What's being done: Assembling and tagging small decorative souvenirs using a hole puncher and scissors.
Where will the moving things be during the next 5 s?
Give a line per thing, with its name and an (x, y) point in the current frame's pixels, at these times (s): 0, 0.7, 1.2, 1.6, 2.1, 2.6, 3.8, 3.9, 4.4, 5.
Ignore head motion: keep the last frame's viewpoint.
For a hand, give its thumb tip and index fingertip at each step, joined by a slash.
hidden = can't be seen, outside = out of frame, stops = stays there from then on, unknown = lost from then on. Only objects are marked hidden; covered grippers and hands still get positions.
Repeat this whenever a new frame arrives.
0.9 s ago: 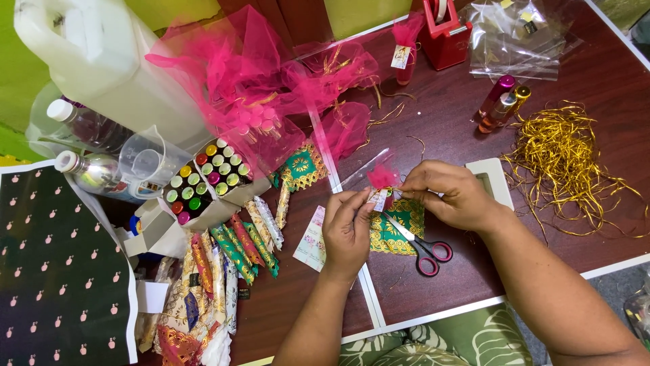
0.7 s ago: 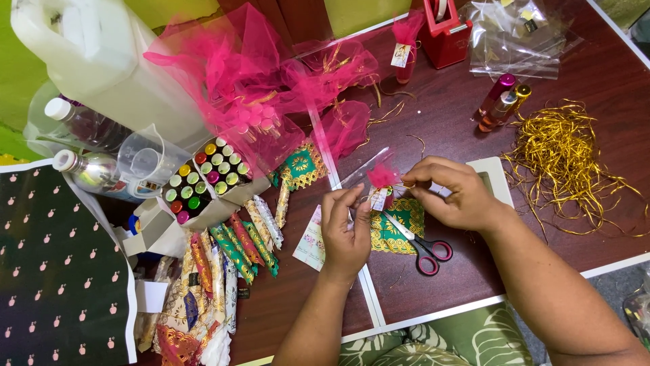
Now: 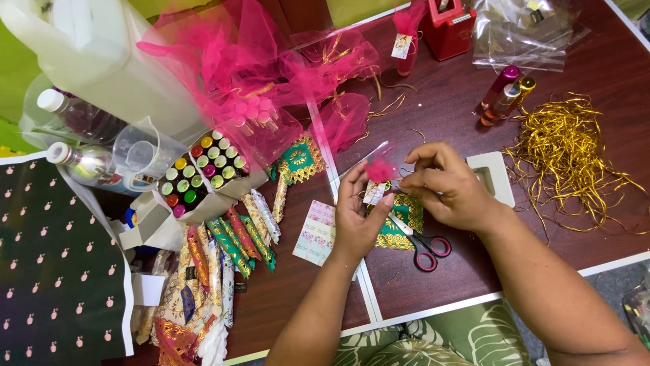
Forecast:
left hand: (391, 198)/(369, 165) (377, 186)/(380, 175) (376, 186)/(379, 173) (377, 186)/(378, 173) (364, 207)/(354, 196) (374, 207)/(365, 207) (371, 207)/(367, 213) (371, 208)/(367, 213) (369, 209)/(365, 217) (366, 221)/(361, 227)
right hand: (409, 185)/(404, 186) (406, 183)/(404, 185) (409, 184)/(407, 187) (413, 188)/(410, 176) (400, 198)/(392, 152) (383, 198)/(382, 180) stops

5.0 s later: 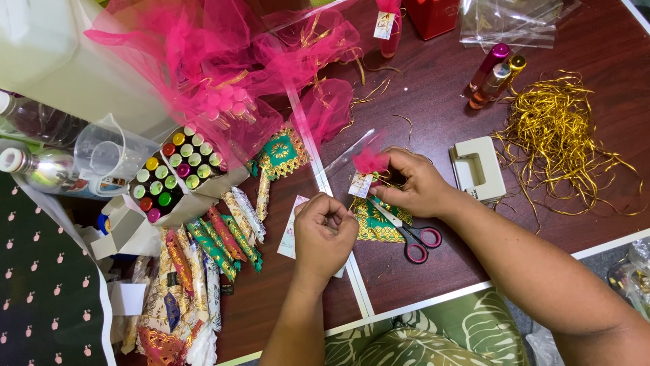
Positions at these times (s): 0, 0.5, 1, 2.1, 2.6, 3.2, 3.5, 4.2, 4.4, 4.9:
left hand: (352, 216)/(346, 224) (350, 224)/(345, 229) (350, 209)/(340, 207) (357, 196)/(348, 200) (357, 196)/(348, 201) (346, 193)/(335, 173) (357, 191)/(353, 172) (355, 187)/(356, 183) (351, 187)/(354, 188) (351, 185)/(356, 198)
right hand: (371, 188)/(368, 169) (370, 187)/(368, 169) (373, 193)/(373, 168) (384, 183)/(395, 191) (388, 184)/(401, 193) (387, 182)/(387, 168) (379, 183)/(377, 169) (377, 174)/(377, 172) (378, 172)/(378, 174) (381, 173)/(382, 182)

